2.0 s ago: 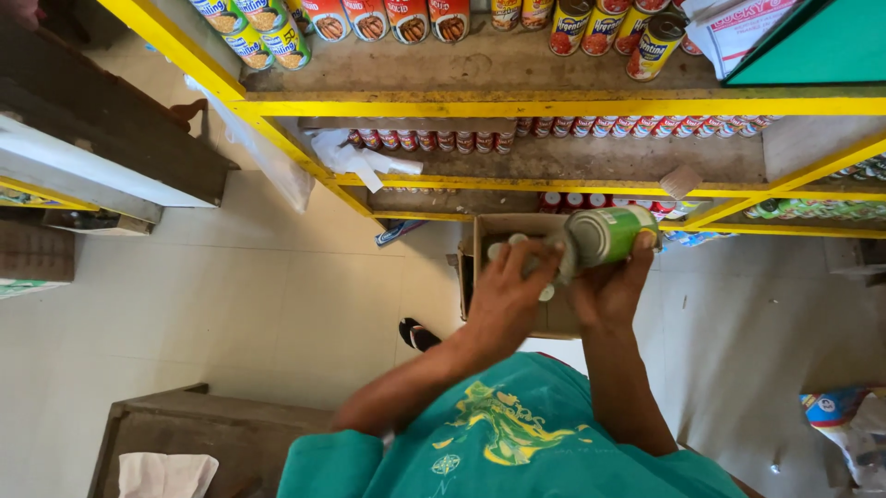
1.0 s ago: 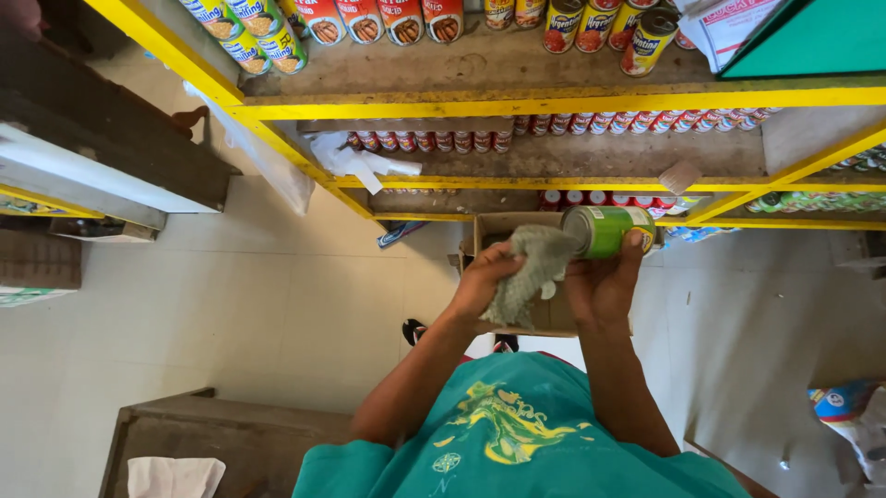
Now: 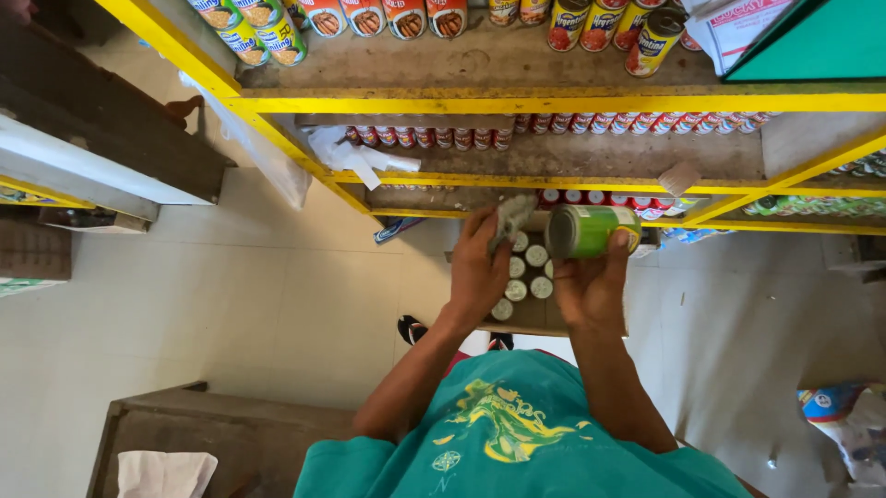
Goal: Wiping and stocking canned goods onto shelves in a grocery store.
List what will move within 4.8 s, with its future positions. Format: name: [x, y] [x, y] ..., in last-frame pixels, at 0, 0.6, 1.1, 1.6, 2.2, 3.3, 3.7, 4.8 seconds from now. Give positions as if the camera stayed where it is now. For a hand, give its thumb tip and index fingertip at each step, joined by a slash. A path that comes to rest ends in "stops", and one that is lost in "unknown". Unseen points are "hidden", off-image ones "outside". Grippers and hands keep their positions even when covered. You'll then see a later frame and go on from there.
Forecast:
green and yellow Argentina Giniling can: [595, 231] [592, 236] [612, 223] [593, 233] [603, 233] [593, 226] [593, 229] [583, 238]
grey-green wiping cloth: [512, 219] [544, 225] [554, 264] [567, 246] [595, 284] [577, 252] [551, 219] [551, 250]
left hand: [507, 234]/[505, 204] [532, 232]/[555, 217] [552, 280]/[564, 257] [565, 252]/[578, 232] [591, 293]/[620, 282] [569, 262]/[606, 259] [567, 242]/[590, 219] [532, 257]/[565, 251]
right hand: [631, 234]/[601, 220] [623, 240]/[593, 220] [646, 234]/[618, 209] [627, 236]/[586, 226] [644, 209]/[585, 206] [633, 218]/[580, 207] [636, 227]/[591, 212] [623, 226]/[581, 224]

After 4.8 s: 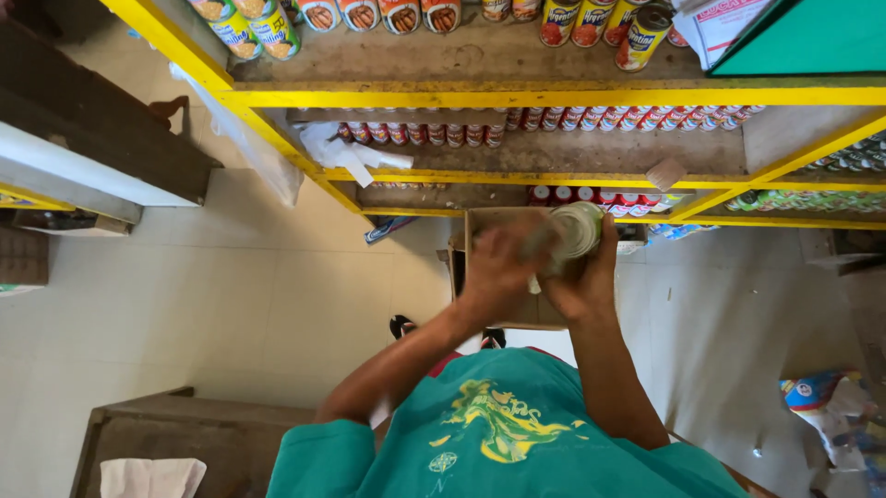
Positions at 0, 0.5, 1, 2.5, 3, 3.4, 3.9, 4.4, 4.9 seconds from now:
green and yellow Argentina Giniling can: [576, 230] [583, 237] [594, 238] [554, 267] [580, 237] [559, 261] [541, 249] [538, 246] [520, 242]
grey-green wiping cloth: [545, 242] [537, 238] [553, 262] [541, 236] [555, 241] [518, 231] [498, 237] [507, 228] [492, 198]
left hand: [526, 250]/[560, 243] [520, 256]/[536, 226] [536, 281]/[550, 245] [532, 265]/[535, 216] [576, 273]/[553, 219] [533, 252]/[531, 245] [523, 259]/[508, 219] [509, 246]/[508, 232] [493, 220]/[503, 198]
right hand: [615, 217]/[574, 216] [607, 233]/[589, 216] [574, 229]/[610, 204] [554, 264]/[557, 217] [603, 243]/[586, 209] [597, 248]/[573, 219] [570, 243]/[556, 212] [554, 236]/[557, 207] [550, 239]/[552, 204]

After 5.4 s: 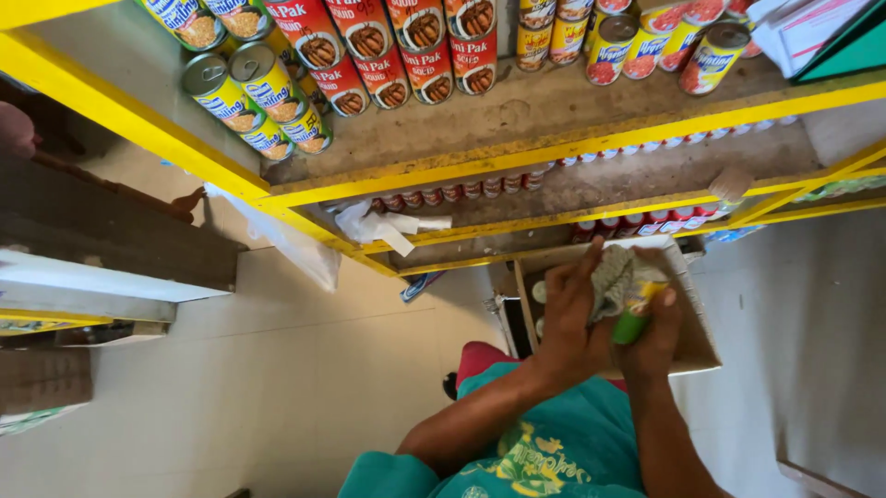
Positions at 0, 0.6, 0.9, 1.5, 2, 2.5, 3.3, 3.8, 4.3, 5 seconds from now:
green and yellow Argentina Giniling can: [637, 303] [622, 346] [613, 337] [639, 351] [640, 348] [638, 355] [668, 333] [641, 318] [637, 322] [634, 321]
grey-green wiping cloth: [611, 279] [617, 320] [615, 311] [648, 329] [637, 327] [635, 342] [623, 335] [600, 325] [598, 307] [601, 313]
left hand: [611, 307]/[604, 247] [620, 340]/[628, 312] [596, 323]/[618, 294] [630, 348]/[650, 317] [624, 352]/[628, 319] [617, 363]/[629, 332] [638, 351]/[636, 327] [621, 339]/[618, 322] [613, 324]/[606, 296] [614, 334]/[606, 309]
right hand: [677, 289]/[645, 267] [653, 328]/[632, 289] [620, 333]/[629, 286] [636, 341]/[654, 302] [621, 363]/[647, 309] [629, 355]/[638, 312] [700, 338]/[672, 302] [676, 309]/[644, 290] [638, 324]/[644, 292] [658, 320]/[639, 289]

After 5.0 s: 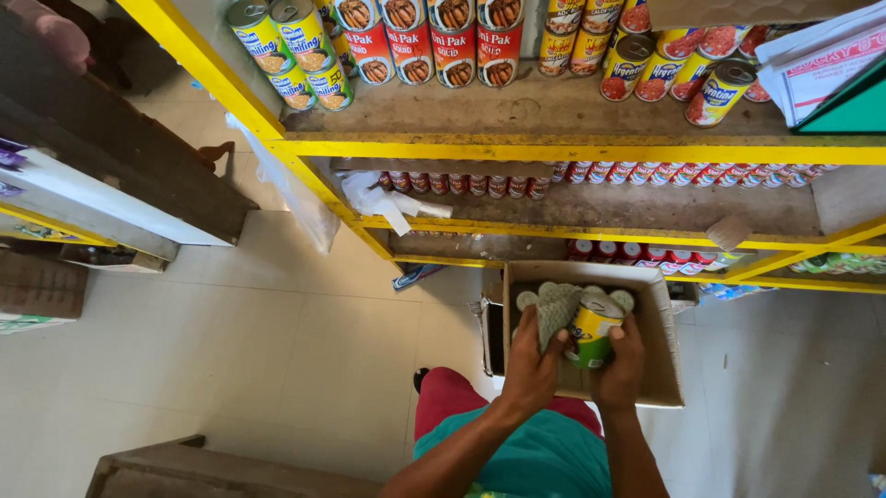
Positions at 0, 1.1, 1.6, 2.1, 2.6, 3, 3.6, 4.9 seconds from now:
green and yellow Argentina Giniling can: [594, 331] [603, 342] [617, 326] [623, 301] [624, 290] [636, 296] [641, 270] [653, 294]
grey-green wiping cloth: [556, 310] [558, 328] [559, 343] [568, 338] [560, 301] [567, 294] [576, 271] [631, 249]
left hand: [564, 332]/[562, 307] [570, 349]/[579, 353] [566, 350]/[576, 353] [579, 353]/[585, 340] [568, 302]/[577, 298] [570, 287]/[575, 280] [580, 292]/[583, 262] [602, 274]/[622, 245]
right hand: [616, 333]/[607, 300] [629, 341]/[611, 317] [613, 335]/[630, 315] [615, 312]/[641, 291] [624, 302]/[646, 272] [650, 323]/[662, 251] [656, 291]/[650, 224] [678, 304]/[667, 232]

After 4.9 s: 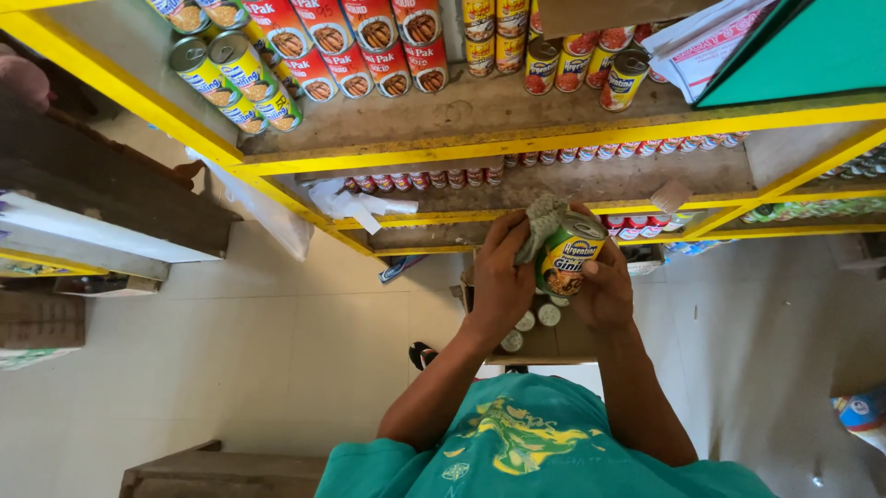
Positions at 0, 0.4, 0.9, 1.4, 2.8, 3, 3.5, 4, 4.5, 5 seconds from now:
green and yellow Argentina Giniling can: [569, 259] [569, 258] [563, 256] [558, 253] [544, 271] [541, 268] [537, 277] [542, 277] [592, 225] [558, 224]
grey-green wiping cloth: [544, 223] [532, 249] [542, 228] [519, 237] [527, 235] [529, 243] [539, 238] [528, 233] [541, 268] [531, 277]
left hand: [524, 247]/[536, 220] [522, 268]/[533, 253] [537, 243]/[539, 216] [519, 251]/[523, 229] [523, 241]/[534, 224] [533, 245]/[547, 228] [532, 241]/[545, 225] [518, 233]/[529, 216] [545, 281]/[543, 262] [524, 268]/[526, 253]
right hand: [586, 264]/[577, 203] [588, 265]/[578, 205] [591, 261]/[576, 205] [580, 260]/[572, 211] [541, 288]/[545, 236] [529, 289]/[540, 231] [520, 297]/[532, 249] [531, 300]/[556, 248] [614, 237]/[599, 211] [541, 240]/[580, 206]

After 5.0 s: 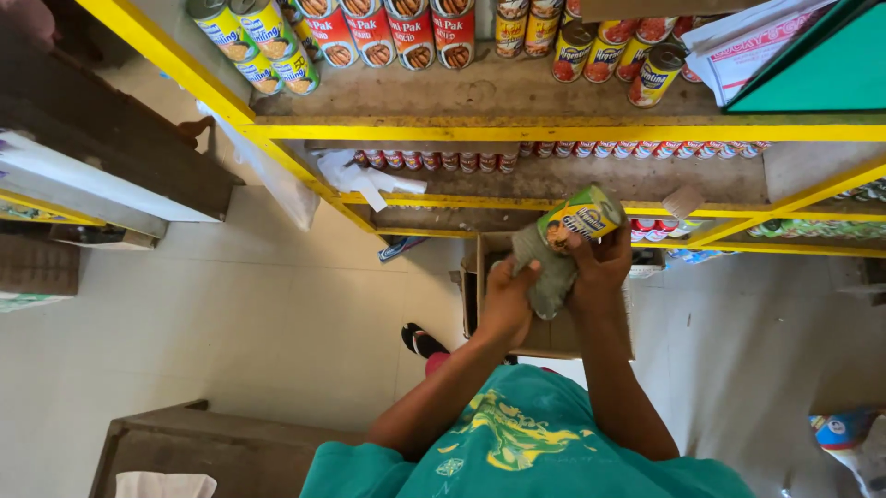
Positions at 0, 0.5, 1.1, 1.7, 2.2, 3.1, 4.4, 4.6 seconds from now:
green and yellow Argentina Giniling can: [580, 220] [586, 216] [579, 231] [577, 226] [612, 221] [628, 213] [625, 227] [626, 223]
grey-green wiping cloth: [544, 271] [576, 259] [542, 243] [545, 204] [559, 236] [577, 238] stops
left hand: [539, 261]/[542, 246] [566, 278]/[576, 262] [521, 264]/[524, 234] [527, 243]/[536, 210] [550, 255]/[542, 209] [563, 275]/[564, 227] [569, 280]/[574, 248] [568, 280]/[572, 266]
right hand: [561, 234]/[605, 205] [617, 222]/[586, 214] [595, 238]/[573, 234] [587, 238]/[592, 219] [603, 238]/[637, 212] [615, 228]/[639, 215] [619, 232]/[640, 225] [615, 230]/[644, 223]

